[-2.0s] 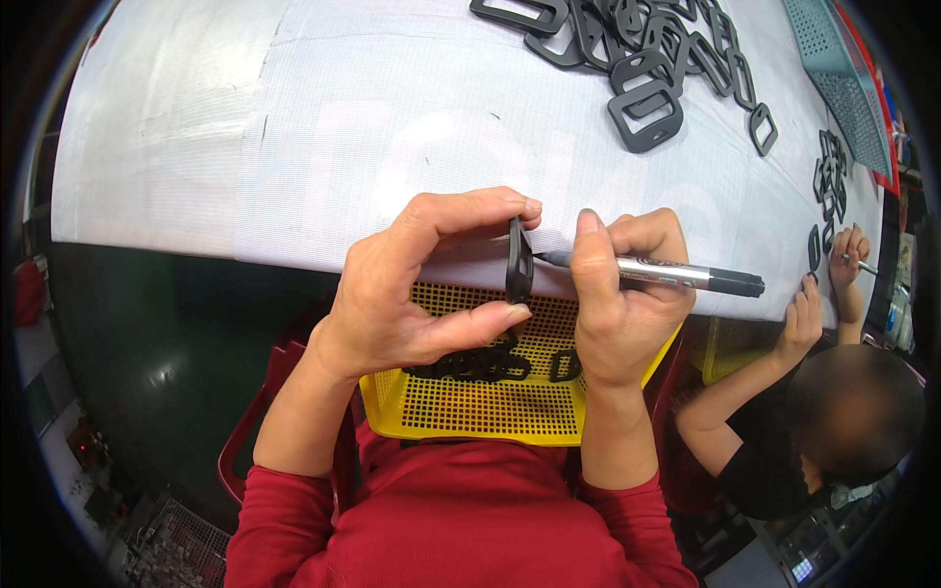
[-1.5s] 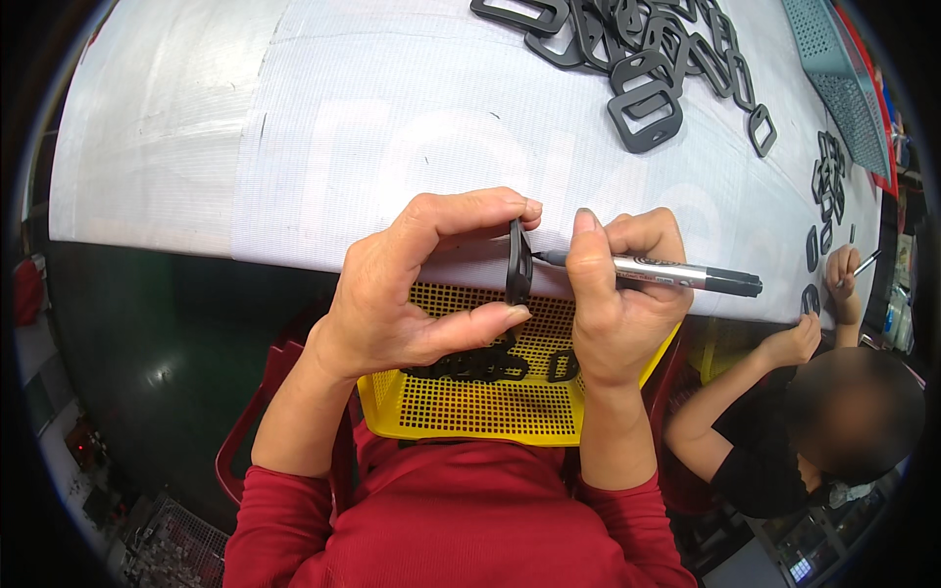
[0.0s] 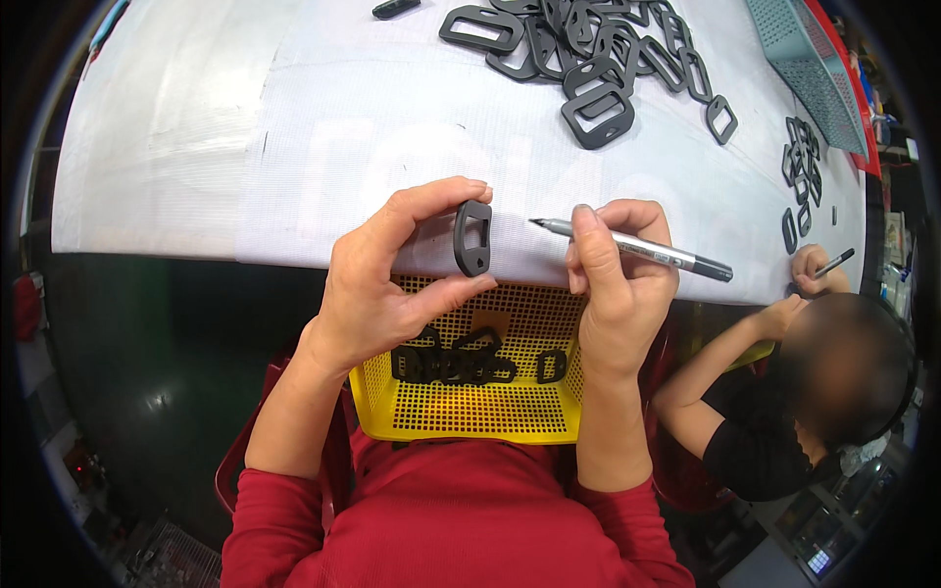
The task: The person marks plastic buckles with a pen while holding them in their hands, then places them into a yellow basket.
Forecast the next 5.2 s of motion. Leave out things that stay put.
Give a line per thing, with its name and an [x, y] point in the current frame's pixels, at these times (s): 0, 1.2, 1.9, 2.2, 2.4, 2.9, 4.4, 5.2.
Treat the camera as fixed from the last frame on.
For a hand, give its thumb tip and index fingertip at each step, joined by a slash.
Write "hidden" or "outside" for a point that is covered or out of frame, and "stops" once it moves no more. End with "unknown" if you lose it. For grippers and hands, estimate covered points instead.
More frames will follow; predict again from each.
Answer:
silver and black marker pen: [632, 247] [596, 248] [637, 280] [651, 282] [676, 270] [655, 213] [587, 226] [631, 252]
black plastic buckle: [472, 238] [478, 258] [510, 249] [507, 236] [514, 301] [462, 231] stops
left hand: [476, 283]/[471, 184] [480, 296]/[486, 206] [500, 275]/[532, 200] [522, 271]/[523, 180] [491, 307]/[518, 235] [470, 278]/[466, 171] [480, 272]/[464, 183] [479, 268]/[465, 165]
right hand: [580, 211]/[590, 226] [526, 213]/[553, 245] [532, 252]/[578, 211] [555, 252]/[590, 216] [572, 275]/[600, 238] [597, 185]/[588, 170] [517, 194]/[544, 226] [583, 217]/[583, 184]

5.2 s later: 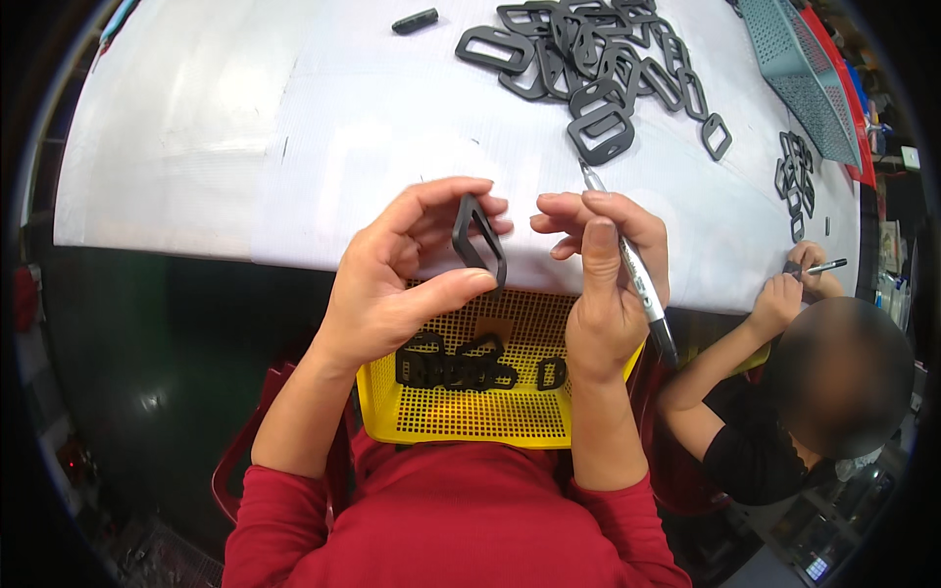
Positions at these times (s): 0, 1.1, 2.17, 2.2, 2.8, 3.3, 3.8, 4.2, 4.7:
silver and black marker pen: [631, 260] [599, 223] [607, 245] [602, 247] [583, 236] [601, 257] [591, 261] stops
black plastic buckle: [479, 243] [488, 243] [475, 238] [478, 237] [496, 292] [474, 266] [479, 271] stops
left hand: [494, 272]/[482, 177] [510, 304]/[474, 182] [487, 275]/[485, 183] [488, 273]/[488, 180] [478, 351]/[500, 226] [490, 292]/[492, 214] [488, 289]/[510, 218] stops
right hand: [589, 227]/[589, 198] [532, 210]/[548, 189] [558, 216]/[565, 184] [543, 224]/[557, 187] [508, 270]/[508, 228] [550, 223]/[568, 251] [537, 224]/[560, 254] [533, 224]/[557, 255] [548, 225]/[570, 255]

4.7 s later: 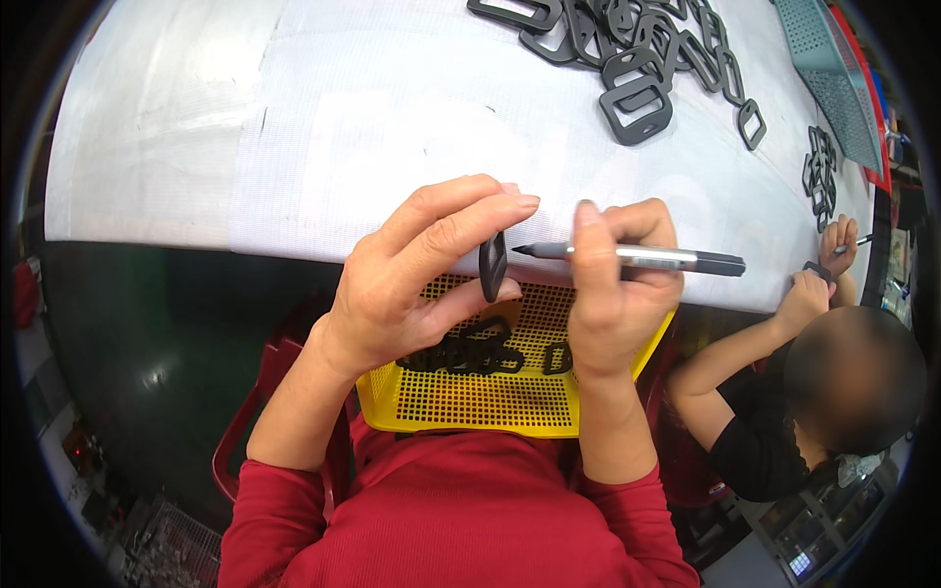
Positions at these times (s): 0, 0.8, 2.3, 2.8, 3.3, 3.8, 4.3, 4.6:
silver and black marker pen: [629, 257] [673, 159] [648, 231] [645, 236] [635, 235] [632, 230] [629, 230] [655, 254]
black plastic buckle: [635, 109] [642, 111] [499, 235] [499, 230] [502, 229] [503, 229] [502, 232] [518, 238]
left hand: [501, 280]/[533, 203] [515, 359]/[537, 318] [510, 279]/[513, 191] [515, 279]/[502, 183] [521, 281]/[502, 183] [507, 280]/[496, 182] [517, 284]/[502, 187] [509, 311]/[521, 203]
right hand: [578, 211]/[600, 247] [672, 152]/[660, 117] [577, 193]/[601, 222] [583, 182]/[602, 220] [564, 182]/[587, 228] [559, 183]/[580, 223] [556, 183]/[580, 223] [577, 235]/[587, 187]

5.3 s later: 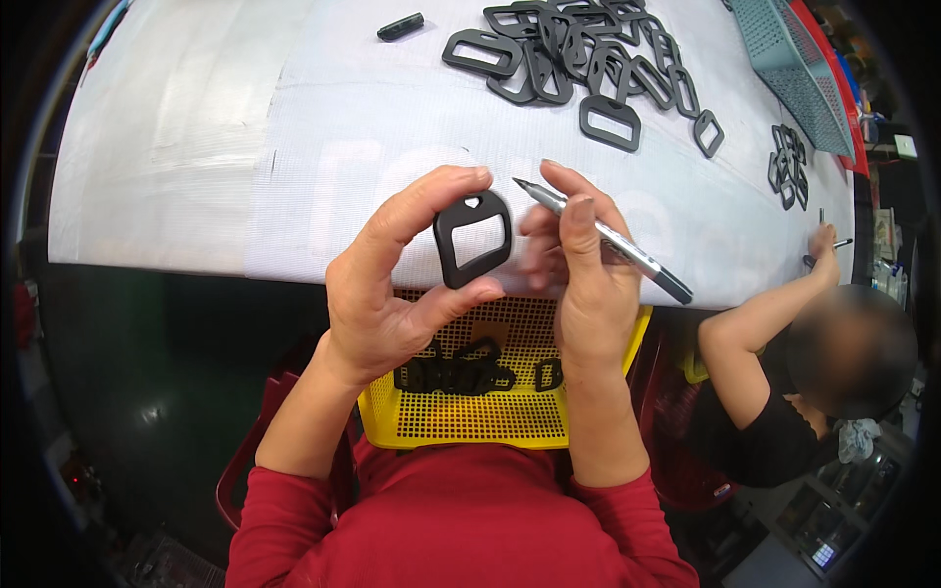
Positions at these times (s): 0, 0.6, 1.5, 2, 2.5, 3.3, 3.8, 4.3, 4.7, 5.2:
silver and black marker pen: [604, 237] [590, 248] [585, 248] [602, 282] [619, 283] [613, 238] [579, 252] [578, 251] [590, 253] [627, 239]
black plastic buckle: [473, 238] [465, 246] [463, 247] [457, 237] [497, 238] [463, 250] [463, 255] [465, 254] [462, 258] [512, 269]
left hand: [500, 291]/[465, 178] [487, 293]/[453, 210] [489, 299]/[454, 211] [476, 269]/[448, 181] [467, 257]/[455, 164] [475, 288]/[471, 206] [474, 292]/[474, 211] [477, 293]/[474, 212] [473, 295]/[473, 212] [471, 259]/[485, 209]
right hand: [557, 201]/[547, 170] [522, 214]/[548, 248] [513, 218]/[543, 251] [539, 272]/[568, 240] [541, 252]/[589, 232] [566, 211]/[578, 227] [517, 221]/[540, 251] [513, 224]/[536, 250] [537, 222]/[555, 243] [554, 236]/[579, 205]

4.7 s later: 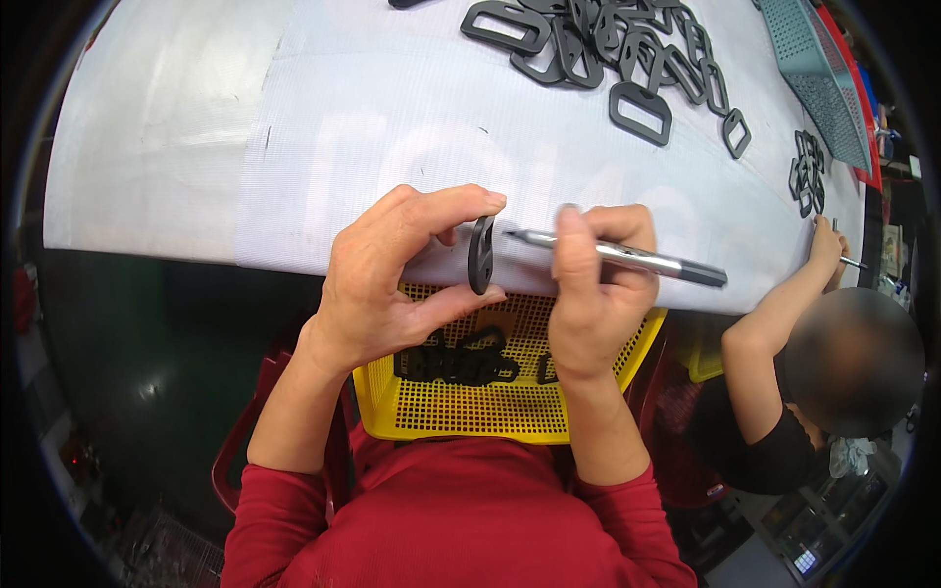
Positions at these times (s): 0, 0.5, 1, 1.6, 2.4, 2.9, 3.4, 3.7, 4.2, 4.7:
silver and black marker pen: [617, 254] [663, 247] [652, 242] [608, 257] [603, 260] [702, 255] [664, 207] [692, 236] [650, 244] [615, 238]
black plastic buckle: [481, 254] [519, 250] [472, 242] [477, 265] [481, 274] [492, 325] [539, 368] stops
black plastic buckle: [640, 113] [640, 113] [640, 113] [640, 113] [640, 113] [640, 113] [635, 139] [598, 211] [482, 239] [481, 234]
left hand: [486, 290]/[494, 202] [490, 255]/[506, 198] [514, 294]/[503, 186] [496, 305]/[494, 212] [500, 310]/[490, 212] [496, 381]/[512, 286] [483, 300]/[498, 256] [537, 280]/[547, 171] [495, 290]/[494, 188] [499, 285]/[477, 181]
right hand: [563, 217]/[580, 240] [585, 237]/[615, 204] [619, 203]/[598, 174] [538, 218]/[559, 256] [529, 224]/[551, 259] [683, 183]/[686, 156] [649, 174]/[656, 161] [637, 201]/[650, 189] [585, 212]/[582, 199] [545, 197]/[569, 234]

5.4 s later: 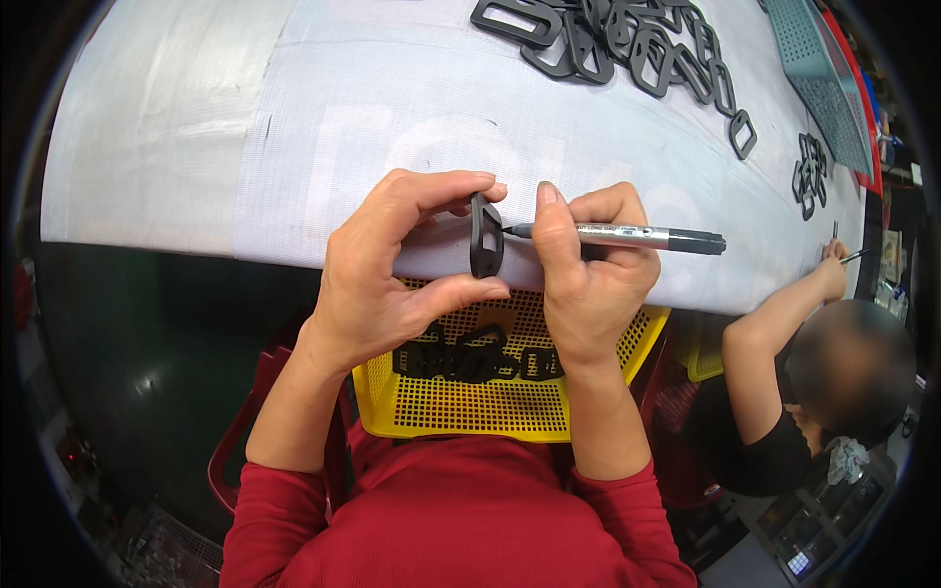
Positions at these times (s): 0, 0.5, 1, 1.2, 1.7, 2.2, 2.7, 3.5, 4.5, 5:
silver and black marker pen: [615, 235] [665, 250] [641, 227] [633, 230] [614, 237] [606, 238] [634, 239] [653, 244] [595, 242] [654, 242]
black plastic buckle: [487, 235] [494, 258] [552, 237] [503, 238] [474, 236] [474, 238] [478, 239] [481, 228] [468, 247] [487, 246]
left hand: [502, 290]/[486, 182] [502, 323]/[503, 187] [535, 300]/[553, 171] [522, 288]/[517, 155] [489, 279]/[474, 182] [492, 282]/[472, 184] [487, 280]/[475, 180] [499, 278]/[491, 157] [482, 274]/[473, 198] [486, 302]/[496, 179]
right hand: [539, 192]/[565, 234] [592, 214]/[600, 183] [601, 195]/[601, 176] [571, 184]/[565, 148] [547, 191]/[568, 232] [534, 194]/[560, 234] [572, 198]/[589, 212] [603, 200]/[593, 159] [530, 203]/[555, 239] [581, 228]/[589, 195]

